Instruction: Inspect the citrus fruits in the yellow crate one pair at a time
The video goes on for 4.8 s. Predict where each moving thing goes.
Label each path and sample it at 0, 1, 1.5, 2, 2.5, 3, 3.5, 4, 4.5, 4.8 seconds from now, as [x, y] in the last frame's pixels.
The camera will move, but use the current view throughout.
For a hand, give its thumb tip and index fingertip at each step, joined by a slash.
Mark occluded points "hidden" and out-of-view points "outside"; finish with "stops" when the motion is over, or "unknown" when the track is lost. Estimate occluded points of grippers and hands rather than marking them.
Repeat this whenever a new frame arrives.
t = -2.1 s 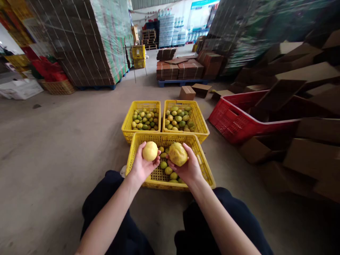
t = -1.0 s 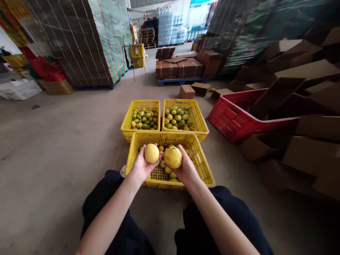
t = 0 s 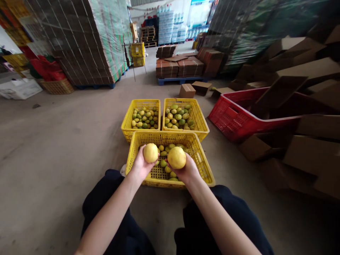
small yellow lemon: [150, 152] [149, 151] [153, 146] [154, 146] [155, 145] [153, 152] [154, 150] [154, 150] [157, 153] [154, 153]
large blemished yellow lemon: [176, 157] [172, 154] [170, 150] [171, 147] [171, 145] [169, 155] [170, 152] [170, 154] [172, 153] [176, 153]
left hand: [146, 145]/[152, 145] [146, 146]/[154, 144] [153, 144]/[149, 140] [162, 152]/[152, 140] [151, 142]/[151, 138] [149, 140]/[156, 140] [155, 144]/[156, 144] [158, 147]/[154, 148] [154, 146]/[157, 146] [151, 141]/[161, 146]
right hand: [180, 152]/[174, 149] [174, 147]/[167, 149] [169, 149]/[170, 144] [163, 156]/[172, 141] [176, 149]/[173, 140] [167, 154]/[166, 148] [170, 148]/[170, 149] [170, 148]/[168, 148] [178, 145]/[175, 147] [181, 142]/[169, 144]

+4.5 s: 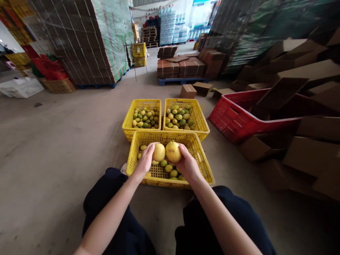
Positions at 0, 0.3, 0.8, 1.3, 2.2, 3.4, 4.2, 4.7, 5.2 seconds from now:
small yellow lemon: [158, 152] [155, 151] [155, 150] [151, 149] [152, 151] [146, 161] hidden hidden hidden
large blemished yellow lemon: [173, 152] [176, 151] [173, 147] [171, 148] [170, 150] [197, 143] [167, 202] [187, 116] [187, 116]
left hand: [155, 145]/[158, 144] [153, 140]/[162, 145] [152, 140]/[154, 140] [148, 140]/[150, 136] [147, 141]/[150, 139] [158, 171]/[163, 174] [144, 176]/[144, 170] [142, 177]/[143, 173] [143, 177]/[143, 173]
right hand: [179, 144]/[175, 146] [182, 141]/[170, 143] [184, 138]/[175, 137] [178, 139]/[174, 138] [176, 143]/[174, 139] [214, 146]/[211, 137] [157, 201]/[154, 204] unknown

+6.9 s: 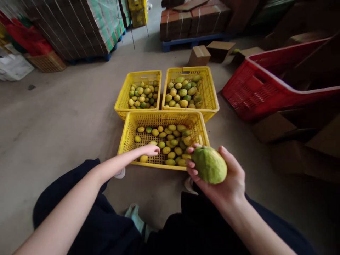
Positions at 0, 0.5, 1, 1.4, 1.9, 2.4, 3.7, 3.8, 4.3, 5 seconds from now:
large green lemon: [209, 165] [201, 160] [194, 157] [178, 147] [169, 152] [156, 151] [158, 128] [157, 124] [158, 125] [169, 121]
small greenish-yellow lemon: hidden hidden [166, 141] [149, 139] [148, 152] [136, 144] [141, 124] [142, 122] [138, 124] [142, 120]

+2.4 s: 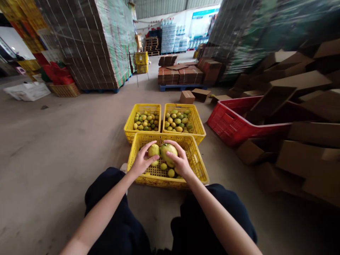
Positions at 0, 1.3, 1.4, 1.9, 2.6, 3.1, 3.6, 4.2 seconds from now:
large green lemon: [169, 154] [167, 142] [165, 140] [166, 140] [173, 138] [180, 135] [173, 134] [173, 136]
small greenish-yellow lemon: [154, 151] [153, 140] [153, 138] [150, 140] [155, 137] [159, 134] stops
left hand: [159, 155]/[157, 141] [150, 133]/[153, 136] [150, 133]/[154, 136] [148, 136]/[153, 136] [151, 131]/[158, 133] [166, 138]/[160, 129] [167, 138]/[163, 129] [163, 140]/[159, 129]
right hand: [167, 152]/[165, 142] [167, 133]/[167, 134] [166, 133]/[164, 135] [167, 133]/[162, 136] [175, 132]/[171, 133] [172, 138]/[181, 129] [170, 138]/[173, 128] [167, 141]/[174, 131]

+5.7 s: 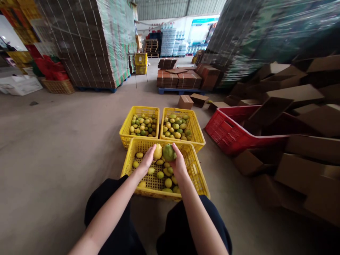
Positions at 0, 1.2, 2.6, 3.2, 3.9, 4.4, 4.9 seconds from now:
large green lemon: [169, 152] [170, 155] [171, 157] [169, 158] [169, 158] [168, 159] [167, 155]
small greenish-yellow lemon: [157, 152] [149, 151] stops
left hand: [156, 145]/[158, 148] [147, 141]/[151, 146] [146, 146]/[153, 145] [148, 146]/[154, 146] [147, 145]/[150, 146] [144, 145]/[145, 148] [145, 148]/[150, 146]
right hand: [172, 144]/[169, 146] [176, 148]/[170, 149] [174, 152]/[172, 150] [170, 153]/[167, 151] [173, 153]/[170, 151] [172, 154]/[169, 152] [170, 149]/[169, 149]

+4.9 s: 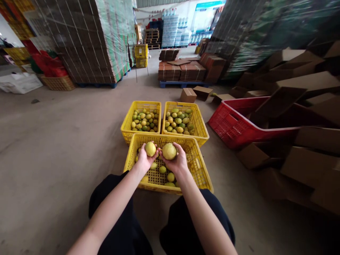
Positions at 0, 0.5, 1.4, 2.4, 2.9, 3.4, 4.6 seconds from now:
large green lemon: [169, 151] [169, 149] [168, 150] [171, 144] [171, 142] [171, 146] [173, 153]
small greenish-yellow lemon: [150, 149] [151, 147] [156, 148] [158, 144] [157, 142] [156, 144] [156, 149]
left hand: [147, 144]/[152, 142] [147, 143]/[153, 142] [153, 141]/[157, 144] [164, 147]/[160, 139] [164, 146]/[159, 135] [154, 139]/[156, 140] [156, 141]/[158, 143]
right hand: [173, 144]/[172, 145] [174, 145]/[171, 145] [171, 145]/[167, 147] [167, 149]/[174, 136] [166, 147]/[173, 135] [171, 143]/[172, 142] [172, 145]/[170, 147]

